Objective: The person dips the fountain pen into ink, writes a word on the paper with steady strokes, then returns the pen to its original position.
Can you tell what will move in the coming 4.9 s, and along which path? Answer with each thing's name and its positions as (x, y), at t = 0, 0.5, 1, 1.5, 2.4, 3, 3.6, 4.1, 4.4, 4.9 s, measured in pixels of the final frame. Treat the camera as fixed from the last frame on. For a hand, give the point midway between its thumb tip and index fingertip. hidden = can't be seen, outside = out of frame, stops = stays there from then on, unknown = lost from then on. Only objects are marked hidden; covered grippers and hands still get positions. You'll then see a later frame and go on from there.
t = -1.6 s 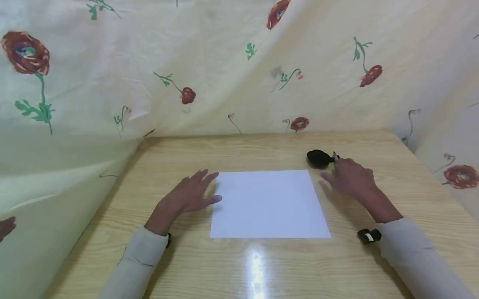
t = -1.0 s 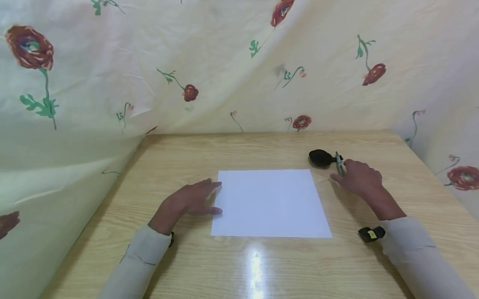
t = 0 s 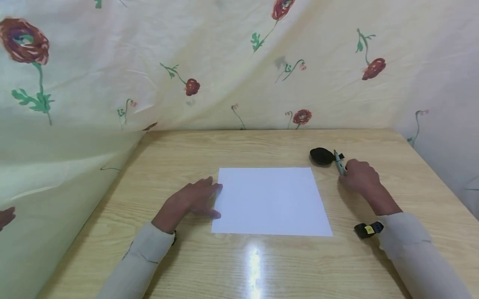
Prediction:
grey-green pen: (340, 164) (343, 156) (348, 151) (348, 153) (352, 149) (356, 147) (354, 144) (355, 145) (352, 145) (343, 147)
right hand: (354, 177) (354, 173) (357, 167) (363, 155) (363, 147) (368, 145) (362, 140) (358, 139) (353, 139) (343, 141)

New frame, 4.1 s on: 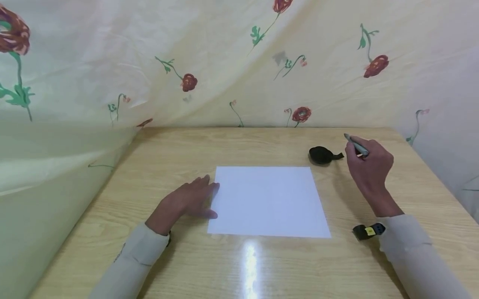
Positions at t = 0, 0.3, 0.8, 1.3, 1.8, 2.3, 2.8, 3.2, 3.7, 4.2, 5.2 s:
grey-green pen: (357, 145) (354, 145) (345, 147) (347, 145) (346, 150) (344, 149) (335, 152) (334, 152) (337, 149) (326, 144) (278, 146)
right hand: (360, 139) (355, 139) (345, 141) (345, 140) (342, 144) (342, 145) (334, 153) (334, 154) (337, 149) (329, 142) (276, 144)

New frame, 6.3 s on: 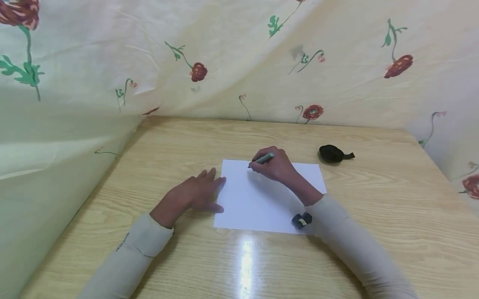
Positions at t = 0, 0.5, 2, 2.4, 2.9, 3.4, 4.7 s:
grey-green pen: (262, 159) (257, 163) (260, 164) (264, 164) (269, 165) (276, 166) (301, 164)
right hand: (258, 165) (254, 169) (257, 171) (261, 171) (267, 172) (274, 172) (298, 170)

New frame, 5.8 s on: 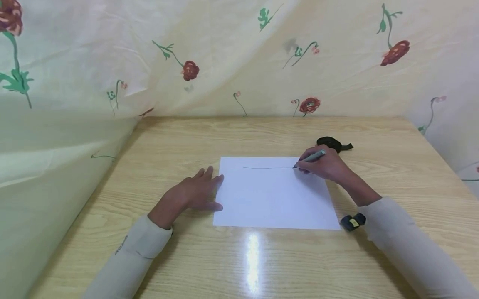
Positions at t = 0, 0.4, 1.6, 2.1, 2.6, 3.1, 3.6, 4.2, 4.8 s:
grey-green pen: (311, 159) (309, 161) (276, 157) (277, 157) (276, 156) (276, 157) (275, 157) (274, 160) (272, 164)
right hand: (307, 165) (306, 167) (273, 162) (274, 163) (274, 162) (274, 162) (274, 163) (273, 167) (272, 171)

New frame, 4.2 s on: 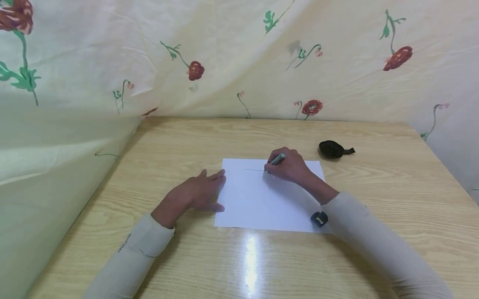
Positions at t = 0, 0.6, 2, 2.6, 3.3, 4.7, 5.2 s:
grey-green pen: (276, 160) (275, 165) (272, 172) (268, 178) (264, 184) (253, 197) (250, 199)
right hand: (275, 167) (274, 171) (272, 179) (269, 184) (265, 191) (254, 202) (251, 204)

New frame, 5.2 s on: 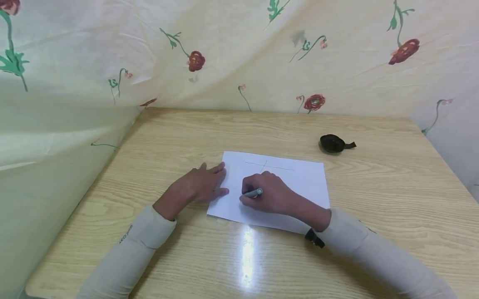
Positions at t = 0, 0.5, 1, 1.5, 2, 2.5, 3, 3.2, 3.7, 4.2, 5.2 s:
grey-green pen: (251, 194) (257, 188) (280, 161) (279, 159) (278, 158) (278, 157) (278, 161) (278, 163) (281, 167) (285, 171) (300, 178)
right hand: (252, 198) (254, 192) (276, 164) (276, 163) (276, 162) (275, 161) (276, 165) (276, 167) (279, 171) (282, 174) (295, 182)

